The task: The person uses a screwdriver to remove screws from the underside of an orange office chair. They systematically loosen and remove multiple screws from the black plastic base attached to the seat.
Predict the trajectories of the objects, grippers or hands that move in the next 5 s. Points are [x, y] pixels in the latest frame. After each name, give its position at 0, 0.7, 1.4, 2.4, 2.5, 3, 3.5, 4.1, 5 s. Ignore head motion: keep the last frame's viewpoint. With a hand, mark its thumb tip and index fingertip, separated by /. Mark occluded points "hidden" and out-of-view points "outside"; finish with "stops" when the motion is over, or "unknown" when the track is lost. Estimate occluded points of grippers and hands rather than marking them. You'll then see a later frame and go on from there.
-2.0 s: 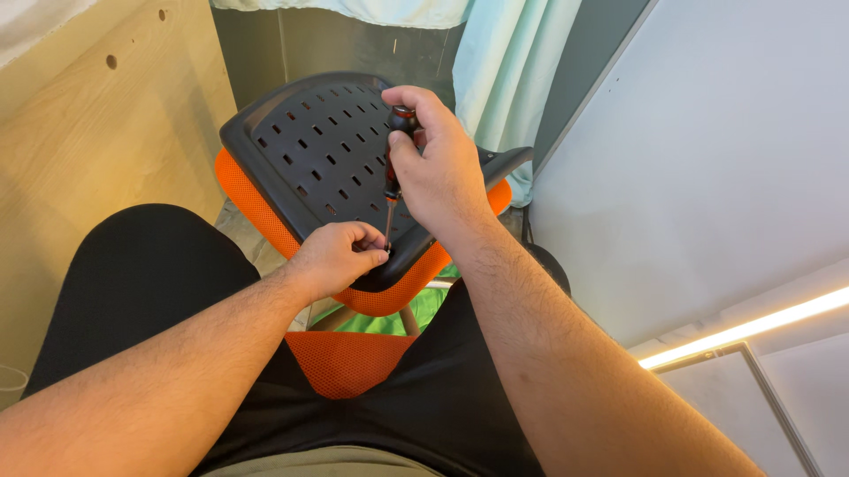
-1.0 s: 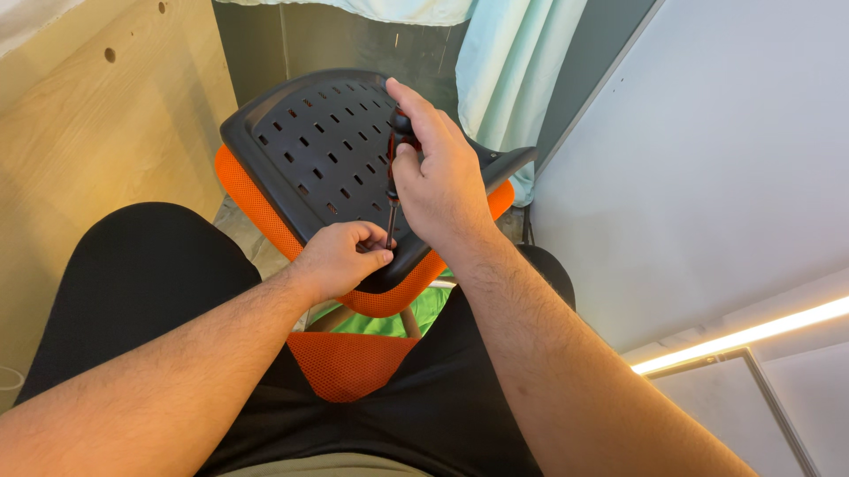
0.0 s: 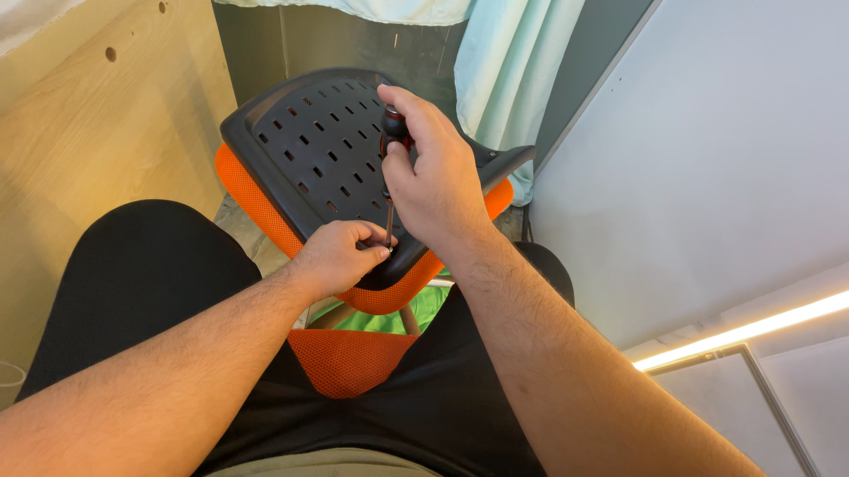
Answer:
red and black screwdriver: [390, 166] [402, 168] [401, 166] [407, 169] [408, 169] [402, 171] [400, 168] [401, 168] [398, 174]
right hand: [391, 140]/[383, 82] [398, 137]/[401, 84] [412, 123]/[402, 93] [409, 117]/[410, 95] [416, 109]/[411, 77] [405, 139]/[411, 91] [393, 125]/[401, 82] [401, 114]/[401, 82] [400, 121]/[399, 96]

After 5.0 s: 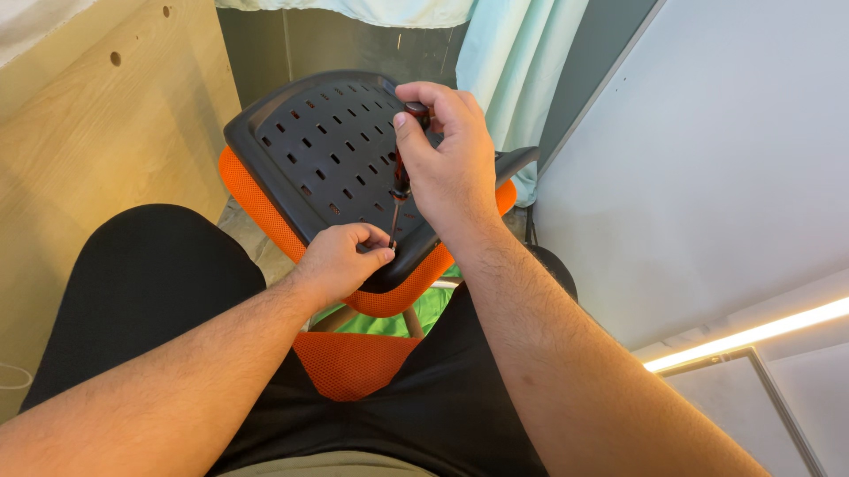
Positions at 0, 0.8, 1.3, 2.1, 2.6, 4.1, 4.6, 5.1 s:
red and black screwdriver: [402, 172] [399, 167] [401, 160] [399, 169] [403, 165] [397, 168] [391, 144] [434, 173]
small silver screws: [391, 248] [395, 242] [393, 242] [391, 244] [393, 243] [394, 249] [387, 238] [373, 241]
left hand: [389, 256]/[387, 251] [393, 253]/[388, 245] [394, 252]/[394, 242] [394, 253]/[396, 243] [395, 251]/[399, 238] [390, 248]/[393, 239] [396, 244]/[382, 251] [373, 250]/[371, 238]
right hand: [404, 120]/[403, 95] [393, 116]/[392, 81] [411, 114]/[399, 78] [396, 112]/[395, 85] [409, 114]/[395, 77] [390, 118]/[388, 81] [377, 135]/[368, 78] [427, 170]/[436, 145]

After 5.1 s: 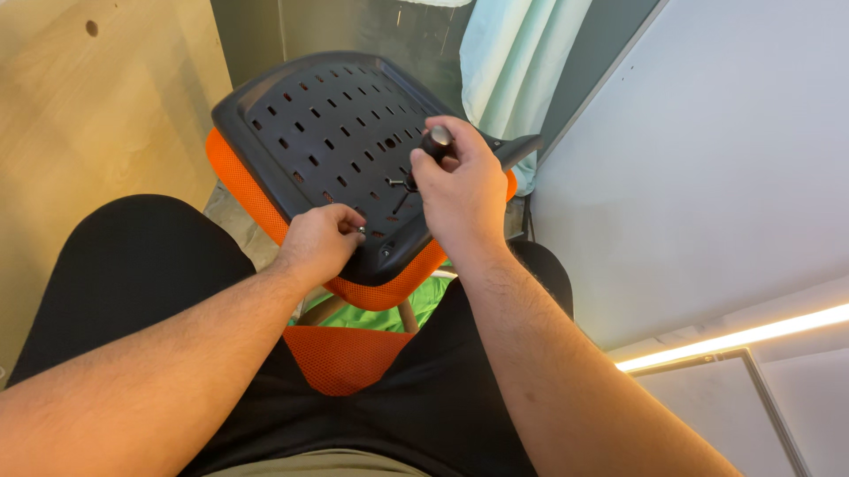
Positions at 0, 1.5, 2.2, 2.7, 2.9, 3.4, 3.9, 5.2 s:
red and black screwdriver: [424, 159] [435, 159] [383, 176] [351, 168] [330, 146] [370, 157] [350, 163] [351, 193]
black perforated plastic chair panel: [350, 148] [390, 133] [383, 115] [380, 111] [388, 111] [401, 117] [384, 127] [359, 138]
orange office chair: [358, 209] [386, 218] [382, 210] [382, 210] [382, 210] [388, 215] [376, 227] [394, 241]
small silver screws: [359, 229] [312, 165] [298, 96] stops
single silver screw: [395, 183] [397, 164] [366, 145] [343, 130] [333, 123] stops
left hand: [360, 239]/[358, 225] [302, 193]/[313, 167] [370, 196]/[392, 176] [352, 187]/[363, 162] [327, 158]/[340, 134] [365, 180]/[380, 157] [351, 178]/[360, 158] [352, 216]/[365, 199]
right hand: [418, 155]/[427, 129] [446, 166]/[462, 142] [499, 158]/[505, 149] [505, 187]/[500, 193] [497, 200]/[494, 206] [487, 234]/[473, 235] [448, 250]/[444, 251] [434, 258]/[416, 254]

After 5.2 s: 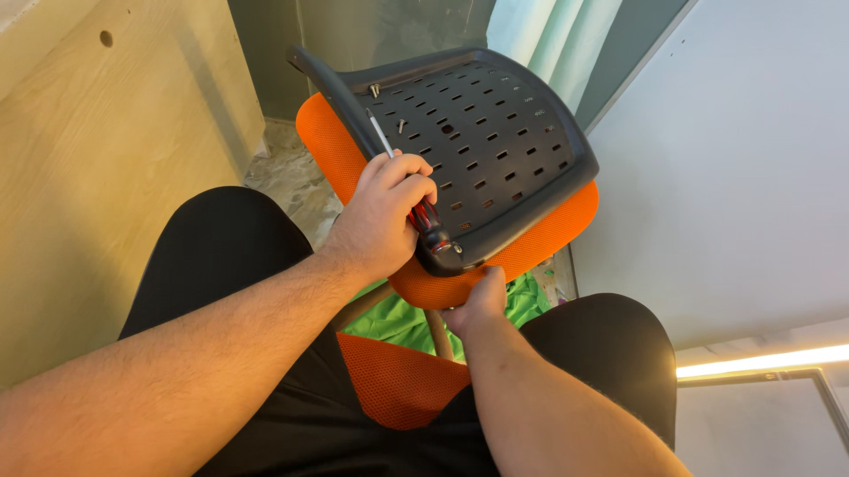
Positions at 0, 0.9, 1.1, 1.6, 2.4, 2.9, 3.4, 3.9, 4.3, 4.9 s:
red and black screwdriver: [411, 195] [429, 187] [426, 185] [420, 174] [442, 208] [459, 167] [464, 156] [451, 191] [435, 199] [424, 198]
black perforated plastic chair panel: [458, 139] [455, 130] [452, 126] [460, 128] [469, 130] [474, 127] [478, 106] [474, 122] [469, 124] [471, 129]
orange office chair: [451, 245] [441, 236] [437, 233] [454, 239] [455, 232] [453, 234] [456, 217] [455, 226] [454, 231] [457, 237]
left hand: [410, 219]/[427, 201] [423, 210]/[439, 191] [422, 214]/[438, 190] [434, 205]/[433, 176] [449, 236]/[451, 212] [458, 197]/[470, 172] [470, 182]/[475, 159] [454, 212]/[461, 198] [438, 228]/[444, 204] [428, 225]/[433, 205]
right hand: [487, 263]/[466, 257] [510, 233]/[485, 224] [508, 229]/[482, 224] [515, 241]/[496, 236] [504, 249]/[477, 236] [513, 235]/[490, 214] [521, 208]/[503, 186] [509, 230]/[485, 228] [500, 234]/[466, 229] [479, 245]/[454, 235]

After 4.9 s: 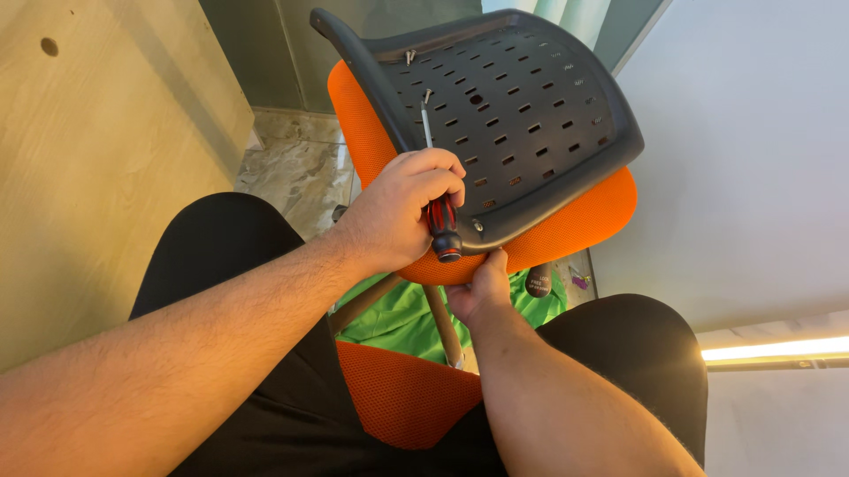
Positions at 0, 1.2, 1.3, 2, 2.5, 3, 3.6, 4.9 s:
red and black screwdriver: [438, 196] [436, 195] [444, 195] [546, 194] [490, 175] [480, 186] [478, 185] [466, 186]
black perforated plastic chair panel: [488, 114] [508, 121] [514, 121] [519, 121] [516, 110] [506, 113] [495, 108] [493, 110]
orange office chair: [471, 232] [481, 226] [485, 226] [467, 230] [469, 225] [463, 231] [453, 228] [457, 225]
left hand: [443, 226]/[449, 204] [437, 217]/[452, 186] [433, 212]/[457, 183] [381, 177]/[358, 177] [418, 199]/[417, 212] [408, 194]/[406, 195] [410, 196]/[383, 200] [399, 175]/[404, 182]
right hand: [495, 240]/[467, 230] [503, 235]/[538, 248] [499, 218]/[528, 201] [512, 200]/[527, 171] [440, 233]/[466, 187] [441, 247]/[457, 204] [442, 247]/[458, 202] [427, 251]/[441, 209]

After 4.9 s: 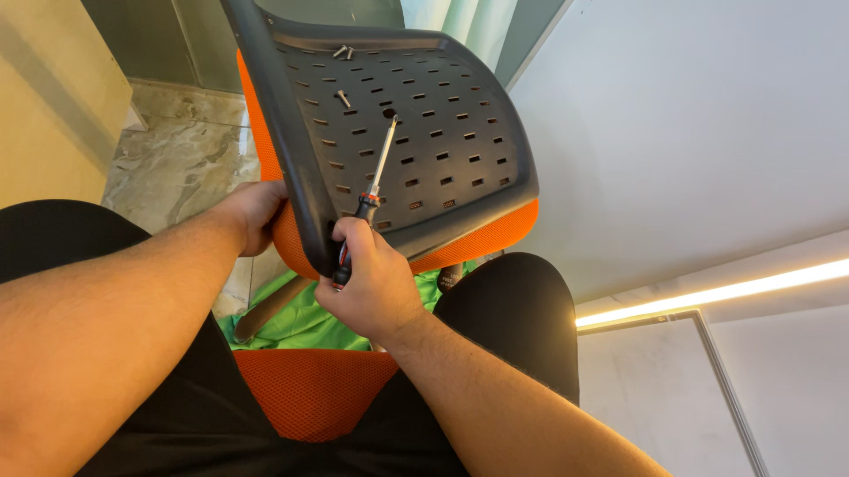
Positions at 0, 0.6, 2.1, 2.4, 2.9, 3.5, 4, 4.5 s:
red and black screwdriver: [366, 208] [354, 213] [353, 219] [353, 220] [370, 226] [358, 184] [361, 188] [377, 185]
black perforated plastic chair panel: [391, 133] [374, 135] [384, 145] [368, 141] [366, 138] [371, 147] [358, 144] [360, 139]
orange office chair: [371, 232] [351, 235] [352, 234] [345, 230] [331, 228] [345, 228] [335, 223] [334, 220]
left hand: [303, 184]/[310, 190] [273, 203]/[287, 202] [257, 180]/[269, 196] [264, 183]/[271, 189] [293, 211]/[287, 212] [289, 212]/[282, 200] [299, 223]/[291, 204] [315, 226]/[319, 220]
right hand: [324, 276]/[338, 234] [325, 292]/[333, 240] [320, 303]/[328, 246] [324, 307]/[332, 247] [319, 294]/[344, 231] [297, 243]/[328, 190] [292, 254]/[326, 199] [308, 247]/[341, 194]

